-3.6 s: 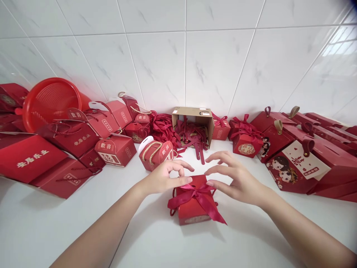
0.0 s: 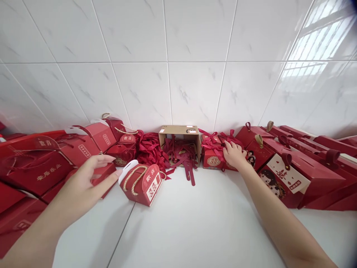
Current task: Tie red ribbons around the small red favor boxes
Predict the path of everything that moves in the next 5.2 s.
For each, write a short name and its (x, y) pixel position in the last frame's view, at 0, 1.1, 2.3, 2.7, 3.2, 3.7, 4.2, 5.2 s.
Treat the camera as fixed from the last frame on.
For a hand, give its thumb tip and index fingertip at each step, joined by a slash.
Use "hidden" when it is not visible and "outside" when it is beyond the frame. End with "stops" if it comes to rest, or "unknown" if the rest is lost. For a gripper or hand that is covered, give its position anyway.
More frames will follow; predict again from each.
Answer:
small red favor box with rope handles: (142, 183) (142, 184) (171, 195) stops
red satin ribbon: hidden hidden hidden hidden hidden (152, 154) (156, 145) (180, 185)
left hand: (119, 170)/(113, 161) (136, 196)/(135, 165) (164, 207)/(153, 204) (136, 204)/(133, 203) (142, 161)/(140, 161) (150, 151)/(151, 153) (156, 152)/(160, 152) unknown
right hand: (225, 147)/(225, 142) (206, 157)/(205, 149) (178, 184)/(174, 173) (185, 174)/(188, 182) (173, 161)/(170, 161) (159, 154)/(158, 160) (157, 143)/(154, 144) (205, 123)/(205, 119)

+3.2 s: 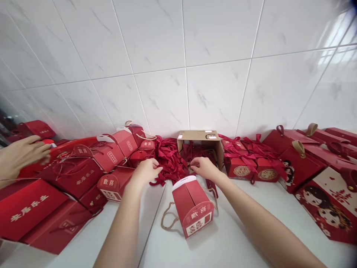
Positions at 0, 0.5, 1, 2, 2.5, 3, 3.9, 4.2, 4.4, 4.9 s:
small red favor box with rope handles: (192, 207) (192, 207) (192, 207) (192, 207) (192, 207) (192, 207) (194, 212) (196, 212) (195, 212) (197, 216)
red satin ribbon: hidden (172, 160) (181, 155) (205, 199) (264, 235) (255, 264) outside outside outside (243, 262)
left hand: (163, 167)/(161, 167) (170, 157)/(171, 158) (180, 163)/(184, 162) unknown
right hand: (193, 168)/(190, 168) (179, 160)/(178, 166) (182, 154)/(178, 154) (231, 129)/(233, 125) (302, 143)/(326, 135) (277, 147)/(277, 156) (206, 218)/(224, 231) (206, 212)/(213, 228) (208, 213)/(213, 229) (206, 209)/(218, 222)

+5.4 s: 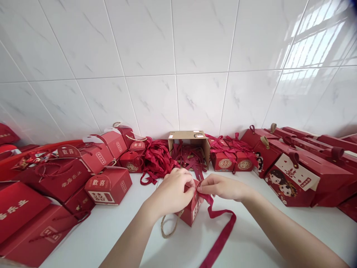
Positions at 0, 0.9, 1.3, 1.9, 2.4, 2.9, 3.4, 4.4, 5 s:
small red favor box with rope handles: (190, 203) (186, 198) (186, 199) (199, 208) (199, 207) (199, 207) (199, 206) (207, 203) (206, 204)
red satin ribbon: (228, 225) (240, 217) (250, 211) (215, 213) (216, 213) (218, 211) (217, 210) (185, 187) (183, 198)
left hand: (192, 187)/(193, 194) (176, 185)/(168, 178) (175, 186)/(175, 188) (178, 196)/(182, 193) (179, 195)/(184, 189) (179, 194)/(184, 181) (188, 178)/(186, 186) (163, 170)/(162, 165) (186, 194)/(186, 191)

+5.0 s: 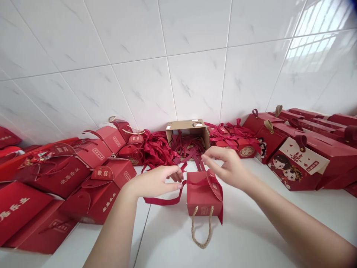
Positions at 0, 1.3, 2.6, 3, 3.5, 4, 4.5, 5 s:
small red favor box with rope handles: (204, 193) (206, 195) (209, 206) stops
red satin ribbon: (181, 188) (202, 178) (206, 178) (205, 179) (206, 182) (204, 195) (195, 150) (186, 171)
left hand: (183, 185)/(183, 182) (182, 180)/(173, 179) (121, 132)/(140, 141) (160, 132)/(150, 117) (171, 130)/(168, 131) (161, 127)/(161, 133) (195, 147)/(181, 143) (182, 154)/(179, 149)
right hand: (204, 159)/(209, 169) (220, 172)/(231, 177) (272, 124)/(249, 133) (232, 133)/(231, 125) (237, 122)/(241, 113) (238, 120)/(239, 125) (198, 151)/(189, 151) (208, 166)/(186, 173)

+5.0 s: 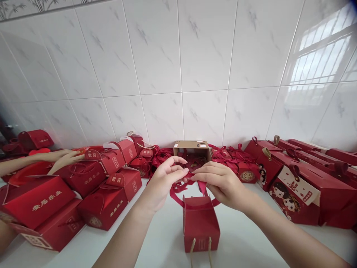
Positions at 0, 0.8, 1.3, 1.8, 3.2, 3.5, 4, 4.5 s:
red satin ribbon: (190, 181) (201, 207) (201, 213) (200, 212) (203, 212) (206, 208) (208, 200) (205, 201)
left hand: (188, 167)/(186, 164) (138, 217)/(147, 217) (162, 210)/(167, 209) (191, 211)/(189, 207) (194, 214)/(175, 213) (194, 211)/(191, 204) (201, 197)/(204, 195) (196, 196)/(195, 204)
right hand: (206, 179)/(189, 182) (252, 203)/(259, 213) (229, 202)/(224, 192) (207, 224)/(191, 200) (218, 206)/(231, 217) (226, 200)/(232, 214) (219, 205)/(218, 211) (202, 203)/(203, 209)

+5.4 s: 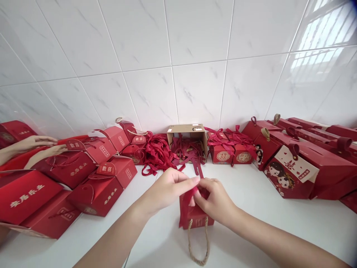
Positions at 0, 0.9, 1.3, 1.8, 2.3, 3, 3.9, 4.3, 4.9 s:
small red favor box with rope handles: (196, 208) (196, 208) (196, 208) (196, 208) (197, 205) (201, 215) (199, 216) stops
red satin ribbon: (192, 193) (195, 184) (195, 189) (194, 189) (195, 185) (200, 203) (195, 207) (198, 208) (201, 209)
left hand: (201, 176)/(199, 199) (193, 189)/(193, 193) (184, 194)/(189, 196) (186, 191)/(188, 194) (194, 193)/(195, 194) (191, 202)/(193, 203) (186, 201)/(196, 204) (183, 196)/(190, 200) (192, 201)/(184, 200)
right hand: (196, 194)/(193, 200) (197, 184)/(206, 184) (198, 192)/(193, 188) (197, 190)/(198, 198) (195, 188)/(195, 197) (214, 201)/(208, 202) (207, 206)/(188, 211) (206, 214)/(191, 219) (208, 215)/(194, 223)

